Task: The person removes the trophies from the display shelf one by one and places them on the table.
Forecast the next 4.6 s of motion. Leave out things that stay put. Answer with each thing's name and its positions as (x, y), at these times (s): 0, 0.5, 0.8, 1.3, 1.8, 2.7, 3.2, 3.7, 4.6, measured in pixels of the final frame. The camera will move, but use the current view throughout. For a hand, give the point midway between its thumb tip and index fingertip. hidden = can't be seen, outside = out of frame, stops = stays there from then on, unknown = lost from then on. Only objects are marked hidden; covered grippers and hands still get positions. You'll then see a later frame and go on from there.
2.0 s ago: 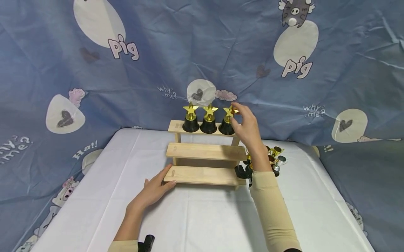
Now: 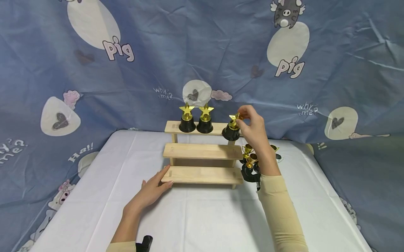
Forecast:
gold star trophy with black base: (232, 127) (235, 132) (239, 135) (241, 145) (245, 151) (252, 160) (255, 162) (254, 168) (252, 175)
right hand: (233, 116) (237, 120) (240, 123) (241, 132) (244, 138) (255, 148) (257, 151) (255, 157) (252, 166)

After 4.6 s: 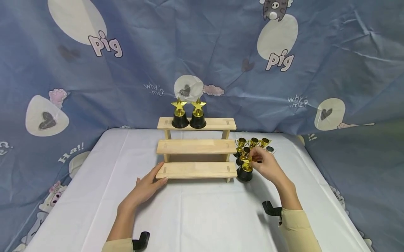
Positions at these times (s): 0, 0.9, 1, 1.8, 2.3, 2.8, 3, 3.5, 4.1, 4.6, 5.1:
right hand: (246, 160) (246, 161) (246, 161) (246, 161) (242, 155) (237, 147) (232, 144) (221, 137) (215, 129) (207, 119) (202, 111)

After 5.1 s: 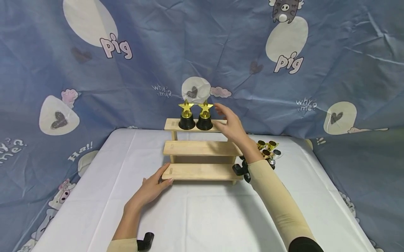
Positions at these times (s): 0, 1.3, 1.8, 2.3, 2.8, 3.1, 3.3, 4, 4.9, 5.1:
gold star trophy with black base: (205, 116) (205, 116) (204, 116) (205, 117) (206, 117) (207, 118) (209, 119) (217, 122) (226, 126) (229, 127)
right hand: (209, 112) (203, 107) (202, 106) (203, 107) (206, 107) (207, 107) (209, 108) (217, 111) (226, 113) (229, 113)

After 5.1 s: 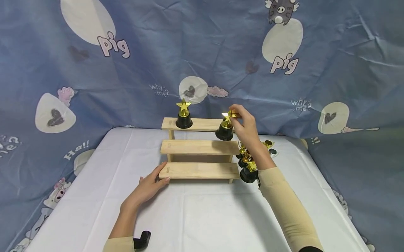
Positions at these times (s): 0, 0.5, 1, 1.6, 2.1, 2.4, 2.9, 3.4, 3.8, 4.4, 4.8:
gold star trophy with black base: (226, 126) (230, 129) (234, 134) (238, 140) (243, 145) (245, 147) (250, 149) (255, 149) (263, 149) (269, 151) (271, 153)
right hand: (225, 113) (229, 115) (233, 119) (238, 126) (243, 131) (246, 134) (251, 135) (258, 137) (266, 136) (274, 139) (275, 141)

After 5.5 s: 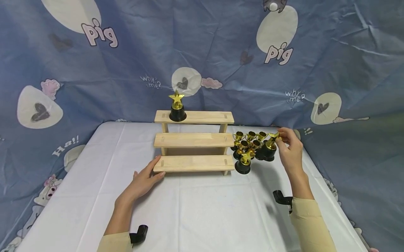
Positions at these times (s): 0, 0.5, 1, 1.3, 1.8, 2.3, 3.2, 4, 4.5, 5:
gold star trophy with black base: (269, 147) (262, 152) (259, 158) (260, 160) stops
right hand: (273, 135) (264, 141) (261, 147) (261, 150) (261, 150) (261, 152) (260, 147) (251, 138) (241, 136) (233, 133)

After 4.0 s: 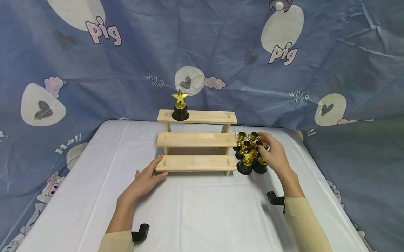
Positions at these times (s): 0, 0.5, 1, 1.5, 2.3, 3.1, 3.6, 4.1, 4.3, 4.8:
right hand: (254, 139) (244, 136) (236, 133) (228, 128) (217, 123) (203, 115) (196, 109) (186, 103) (182, 98) (178, 95)

